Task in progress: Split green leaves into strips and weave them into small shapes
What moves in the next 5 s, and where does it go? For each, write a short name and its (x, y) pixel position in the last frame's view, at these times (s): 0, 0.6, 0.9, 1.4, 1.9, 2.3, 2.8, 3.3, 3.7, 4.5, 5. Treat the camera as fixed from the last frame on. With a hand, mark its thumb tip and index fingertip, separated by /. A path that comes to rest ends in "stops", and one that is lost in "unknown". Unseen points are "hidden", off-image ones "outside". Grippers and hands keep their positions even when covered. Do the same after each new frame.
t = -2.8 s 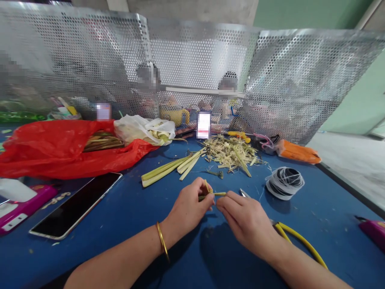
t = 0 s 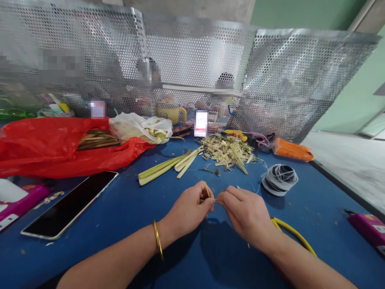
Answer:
small woven leaf shape: (210, 195) (211, 189) (208, 193) (214, 194) (214, 191) (212, 194) (211, 193) (212, 195) (213, 202) (208, 195) (204, 189)
left hand: (215, 200)/(213, 201) (216, 188)/(211, 190) (218, 199)/(215, 202) (221, 193)/(218, 193) (216, 189)/(214, 190) (215, 190)/(214, 195) (213, 188)/(215, 190) (217, 192)/(216, 196) (217, 197)/(216, 202) (212, 197)/(210, 202) (209, 188)/(205, 195)
right hand: (224, 202)/(219, 208) (216, 196)/(218, 206) (222, 201)/(218, 207) (220, 199)/(222, 205) (216, 199)/(216, 198) (221, 191)/(224, 201) (214, 203)/(211, 198) (219, 195)/(218, 200) (223, 188)/(221, 194) (244, 190)/(244, 177) (295, 250)/(273, 211)

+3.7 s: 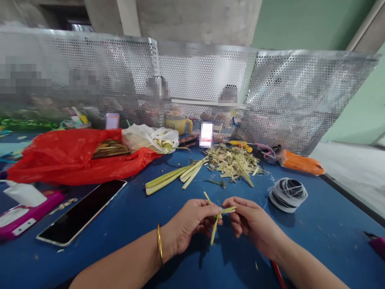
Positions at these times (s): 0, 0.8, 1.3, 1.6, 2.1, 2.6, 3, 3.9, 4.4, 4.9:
small woven leaf shape: (218, 214) (213, 207) (209, 200) (206, 186) (200, 175) (200, 177) (202, 179) (206, 183) stops
red and yellow handled scissors: (273, 260) (273, 260) (281, 243) (317, 242) (234, 193) (235, 197) (235, 200) (229, 202) stops
left hand: (223, 209)/(221, 214) (217, 209)/(215, 215) (214, 200)/(210, 207) (208, 183)/(207, 187) (200, 171)/(199, 174) (201, 173)/(201, 175) (202, 175)/(202, 178) (207, 179)/(206, 182) stops
right hand: (228, 201)/(226, 207) (250, 203)/(249, 189) (308, 274)/(282, 228) (277, 243)/(263, 211) (237, 200)/(225, 200) (231, 206)/(224, 204) (228, 207)/(223, 211) (218, 210)/(223, 219) (218, 210)/(218, 218) (217, 210)/(217, 218)

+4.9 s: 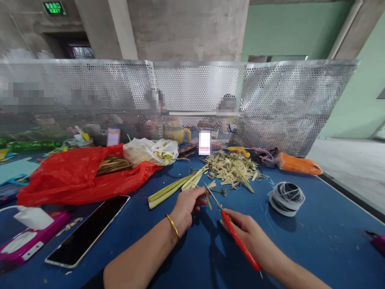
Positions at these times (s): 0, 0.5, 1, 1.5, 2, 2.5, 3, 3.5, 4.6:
small woven leaf shape: (208, 193) (208, 192) (209, 193) (209, 194) (211, 192) (213, 196) (213, 199) (214, 200) (201, 187)
red and yellow handled scissors: (224, 215) (226, 214) (226, 216) (226, 216) (238, 201) (241, 208) (240, 212) (241, 213) (238, 209)
left hand: (208, 188)/(205, 190) (208, 188)/(207, 191) (208, 189)/(207, 191) (209, 189)/(208, 191) (211, 188)/(211, 188) (214, 190)/(213, 195) (214, 197)/(215, 199) (216, 195)/(215, 199) (200, 178)/(201, 179)
right hand: (218, 220)/(219, 228) (218, 226)/(222, 225) (218, 223)/(221, 230) (219, 221)/(222, 231) (234, 209)/(227, 202) (239, 222)/(231, 205) (238, 227)/(233, 222) (238, 228)/(235, 222) (234, 224)/(231, 202)

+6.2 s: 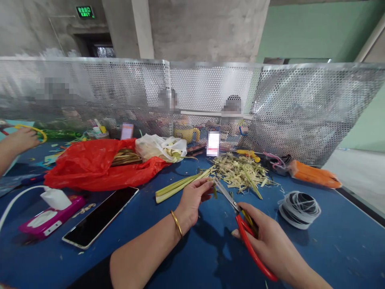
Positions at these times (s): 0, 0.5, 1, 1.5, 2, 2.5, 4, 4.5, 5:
small woven leaf shape: (214, 186) (216, 189) (216, 190) (216, 190) (215, 190) (226, 210) hidden hidden hidden
red and yellow handled scissors: (239, 214) (240, 214) (239, 215) (245, 210) (241, 217) (231, 230) (231, 228) (232, 229) (244, 210)
left hand: (215, 182)/(213, 181) (217, 184)/(215, 183) (217, 185)/(215, 184) (216, 183)/(214, 184) (209, 179)/(214, 185) (236, 201)/(233, 205) (218, 185)/(223, 186) (238, 171)/(243, 171) (195, 188)/(196, 191)
right hand: (236, 228)/(234, 205) (236, 225)/(234, 206) (237, 224)/(231, 206) (237, 219)/(237, 205) (244, 224)/(241, 211) (239, 243)/(233, 228) (243, 242)/(235, 233) (242, 240)/(234, 231) (250, 220)/(247, 207)

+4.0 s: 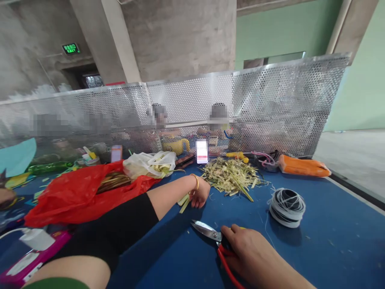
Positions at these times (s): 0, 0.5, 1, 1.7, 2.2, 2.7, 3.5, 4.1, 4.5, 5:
red and yellow handled scissors: (220, 238) (221, 239) (232, 216) (221, 220) stops
pale green leaf: (185, 204) (181, 201) (178, 197) (184, 217) (184, 207) (170, 211) (165, 202) (181, 256) (174, 266) (177, 253)
left hand: (206, 194)/(212, 194) (222, 176)/(229, 175) (182, 201)/(184, 204) (189, 213)/(193, 216) (192, 203)/(194, 206) (182, 197)/(184, 199) (173, 192)/(173, 194) (205, 229)/(202, 221) (209, 239)/(200, 230) (208, 232)/(202, 229)
right hand: (233, 252)/(225, 243) (232, 250)/(224, 241) (239, 226)/(236, 212) (208, 212)/(208, 205) (213, 211)/(217, 221) (207, 221)/(212, 233) (224, 205)/(228, 213) (204, 216)/(203, 216) (199, 229)/(201, 222) (203, 222)/(208, 223)

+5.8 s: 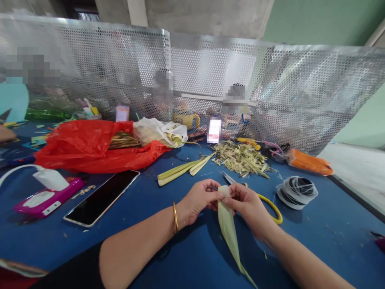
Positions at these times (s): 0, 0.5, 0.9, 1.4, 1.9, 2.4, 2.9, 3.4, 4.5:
pale green leaf: (228, 225) (222, 229) (228, 231) (228, 231) (228, 229) (226, 226) (225, 223) (226, 218) (208, 189)
left hand: (231, 194)/(222, 192) (230, 198)/(222, 195) (229, 192)/(225, 199) (224, 192)/(225, 198) (225, 191)/(225, 196) (223, 188)/(223, 192) (223, 188)/(220, 192) (231, 191)/(224, 195) (208, 170)/(205, 174)
right hand: (221, 198)/(227, 198) (223, 192)/(224, 195) (223, 191)/(227, 197) (224, 191)/(228, 199) (223, 190)/(228, 197) (222, 193)/(226, 199) (225, 193)/(227, 196) (225, 190)/(226, 195) (310, 212)/(290, 225)

